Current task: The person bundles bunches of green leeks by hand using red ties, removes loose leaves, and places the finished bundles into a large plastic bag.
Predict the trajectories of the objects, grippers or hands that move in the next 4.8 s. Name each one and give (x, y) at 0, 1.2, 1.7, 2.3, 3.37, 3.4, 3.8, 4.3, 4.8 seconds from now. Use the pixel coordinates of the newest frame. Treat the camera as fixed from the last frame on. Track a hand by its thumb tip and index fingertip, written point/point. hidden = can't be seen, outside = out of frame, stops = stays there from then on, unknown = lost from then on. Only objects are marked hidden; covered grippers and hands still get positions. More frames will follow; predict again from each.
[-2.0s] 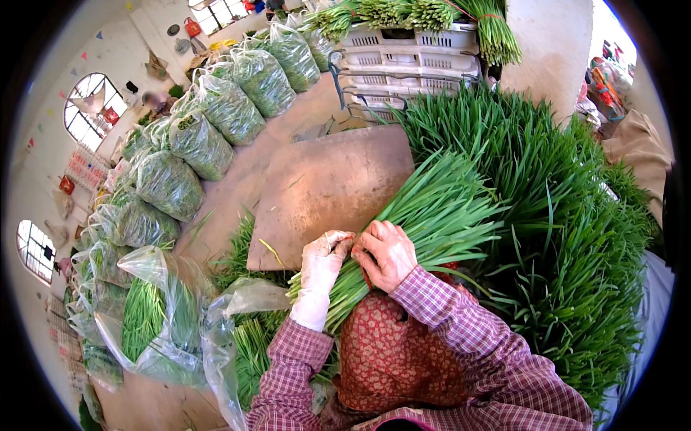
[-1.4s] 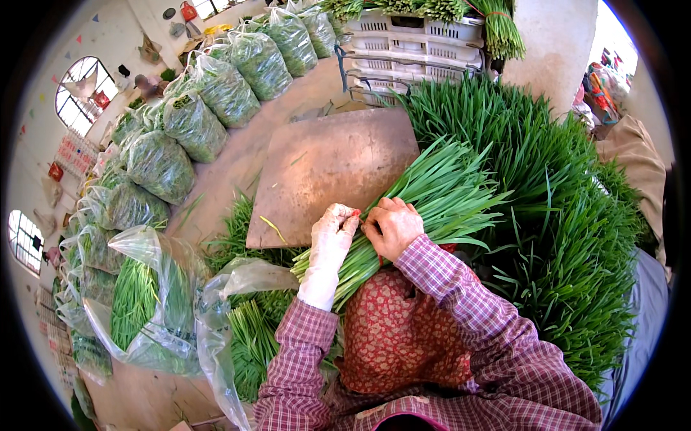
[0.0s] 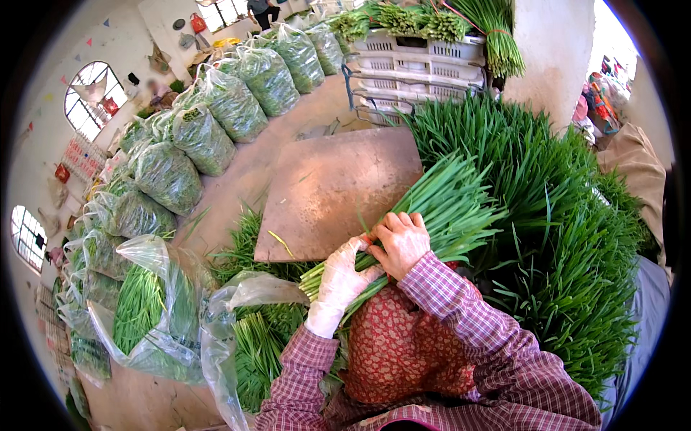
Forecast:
leek bundle with red tie: (405, 228) (411, 229) (411, 231) (409, 219) (408, 211) (406, 211) (406, 210) (402, 208) (395, 213)
left hand: (383, 267)/(368, 246) (384, 266)/(372, 243) (384, 267)/(371, 245) (374, 261)/(358, 216) (360, 220)/(353, 219) (357, 220)/(351, 219) (350, 218)/(346, 216) (334, 233)/(323, 215) (285, 262)/(309, 254)
right hand: (372, 247)/(379, 238) (371, 250)/(372, 238) (376, 249)/(377, 246) (363, 207)/(364, 206) (355, 191)/(354, 195) (353, 191)/(352, 196) (356, 205)/(362, 198) (348, 200)/(347, 199) (375, 178)/(370, 183)

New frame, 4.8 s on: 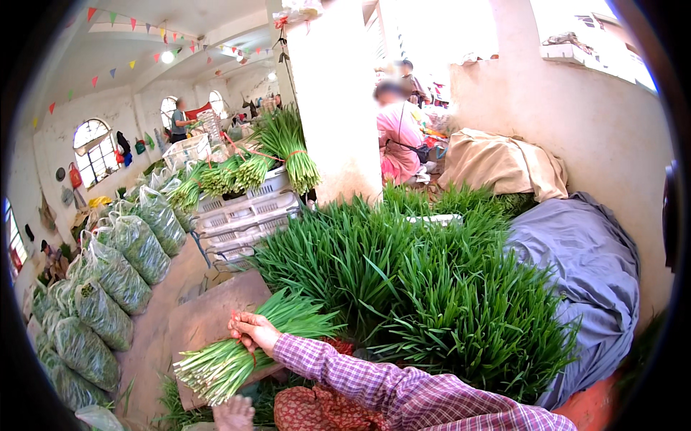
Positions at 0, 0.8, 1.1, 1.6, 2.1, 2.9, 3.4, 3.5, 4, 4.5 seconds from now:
leek bundle with red tie: (257, 340) (163, 319) (150, 290) (184, 297) (201, 285) (255, 323) stops
left hand: (204, 405)/(221, 394) (138, 332)/(159, 319) (164, 318)/(161, 301) (231, 348)/(217, 326) (230, 330)/(218, 312) (226, 359)/(221, 350) (225, 360)/(222, 356) (226, 360)/(223, 356) (200, 363)/(200, 360) (215, 389)/(216, 384)
right hand: (230, 322)/(229, 326) (204, 349)/(199, 352) (214, 317)/(211, 319) (240, 324)/(239, 330) (246, 318)/(244, 321) (258, 338)/(257, 342) (251, 336)/(250, 334) stops

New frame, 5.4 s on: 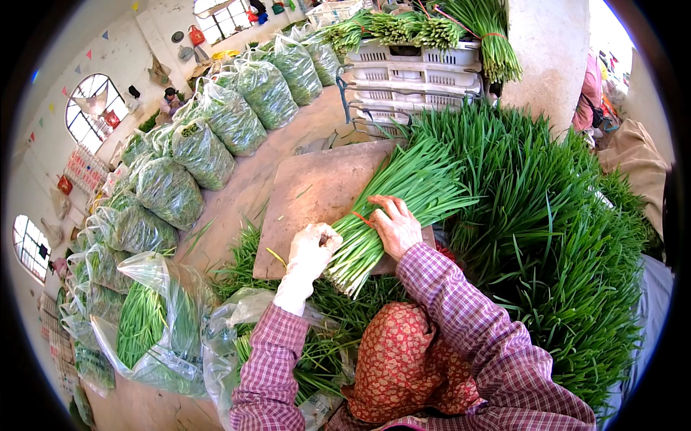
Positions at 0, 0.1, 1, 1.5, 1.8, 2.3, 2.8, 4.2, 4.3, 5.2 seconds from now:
leek bundle with red tie: (391, 205) (393, 204) (391, 204) (392, 196) (411, 197) (409, 212) (415, 208) (419, 213) (416, 211) (512, 207)
left hand: (339, 241)/(334, 240) (336, 242)/(332, 241) (305, 335)/(296, 307) (365, 265)/(338, 208) (353, 263)/(339, 212) (378, 260)/(351, 216) (378, 247)/(362, 217) (366, 245)/(361, 204) (360, 246)/(358, 203) (449, 268)/(456, 231)
right hand: (373, 224)/(374, 217) (374, 225)/(374, 217) (377, 218)/(376, 210) (370, 202)/(368, 202) (347, 178)/(346, 181) (359, 189)/(356, 190) (368, 188)/(365, 191) (377, 255)/(374, 259) (374, 254)/(371, 256) (498, 279)/(498, 250)

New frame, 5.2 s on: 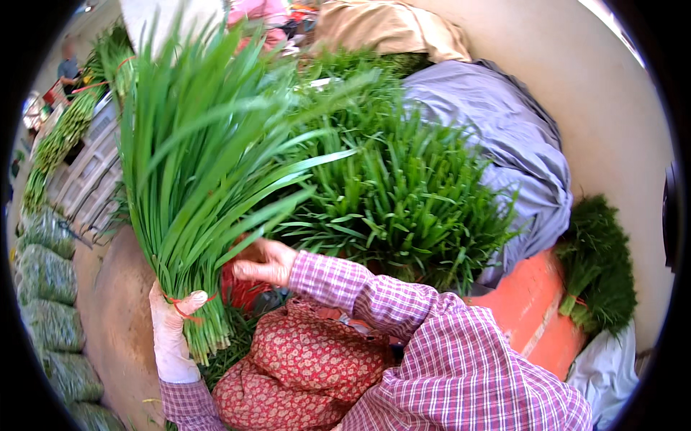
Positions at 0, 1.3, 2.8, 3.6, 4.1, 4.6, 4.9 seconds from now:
leek bundle with red tie: (200, 199) (489, 249) hidden hidden hidden hidden hidden
left hand: (201, 299)/(183, 266) (218, 286)/(221, 264) (201, 420)/(198, 411) (220, 413)/(218, 407) (229, 427)/(226, 422) (231, 430)/(227, 425) outside/(229, 427)
right hand: (233, 268)/(224, 240) (489, 266)/(501, 256) (253, 273)/(251, 269) (253, 265)/(251, 264) (253, 282)/(253, 277) (247, 279)/(244, 274) (248, 284)/(248, 282)

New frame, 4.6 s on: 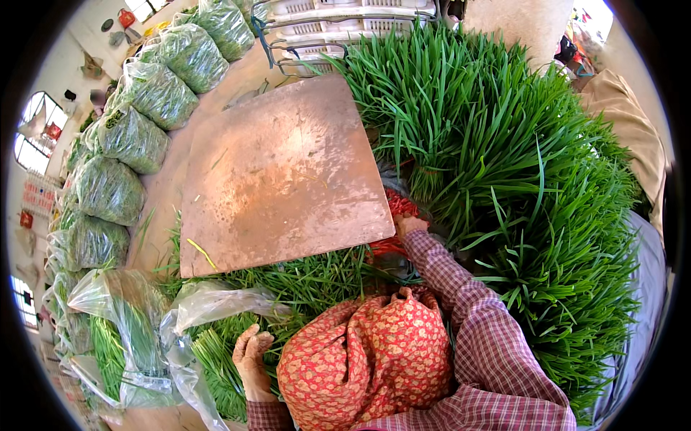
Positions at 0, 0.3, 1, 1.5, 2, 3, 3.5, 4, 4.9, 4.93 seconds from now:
red tie strip: hidden hidden (433, 181) (482, 108) (373, 260) (274, 219) stops
untied bunch of green leeks: (221, 366) (221, 366) (221, 366) (221, 366) (221, 366) (235, 368) (246, 388) (261, 374) (207, 334) (211, 328)
left hand: (253, 338)/(253, 328) (252, 340)/(252, 331) (229, 373)/(228, 363) (225, 382)/(225, 371) (219, 399)/(209, 395) (226, 360)/(208, 356) (241, 391)/(232, 379) (246, 377)/(242, 369) (200, 403)/(139, 341) (214, 400)/(152, 341)
right hand: (398, 227)/(399, 219) (393, 230)/(394, 227) (454, 207)/(455, 206) (466, 184)/(466, 184) (362, 203)/(353, 205) (215, 328)/(212, 322) (250, 376)/(244, 346) (261, 365)/(264, 342) (195, 351)/(193, 310) (195, 349)/(194, 308)

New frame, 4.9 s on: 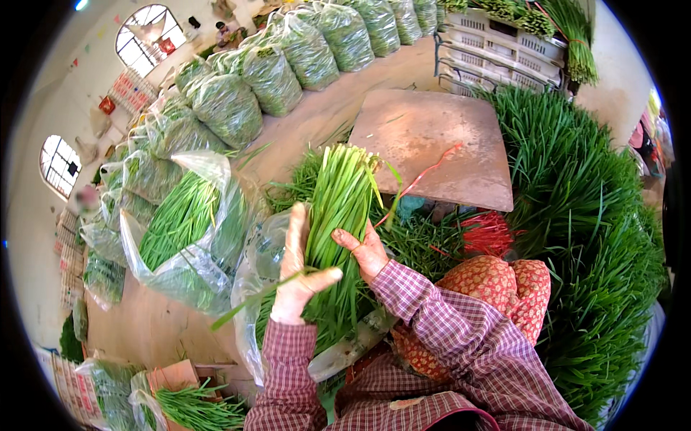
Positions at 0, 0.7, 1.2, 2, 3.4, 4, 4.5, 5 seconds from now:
untied bunch of green leeks: (339, 232) (340, 228) (313, 228) (311, 233) (323, 234) (328, 235) stops
loose leek leaf: (397, 181) (427, 158) (481, 153) (464, 202) hidden hidden hidden hidden
left hand: (339, 279)/(289, 210) (337, 283)/(324, 250) (304, 276)/(287, 244) (287, 266)/(274, 232) (295, 267)/(288, 233) (295, 270)/(292, 232) stops
right hand: (326, 237)/(336, 208) (397, 142)/(385, 141) (440, 146)/(433, 154) (422, 221)/(430, 207) (390, 233)/(389, 226) (385, 226)/(390, 218) (383, 252)/(380, 238) (404, 216)/(405, 213)

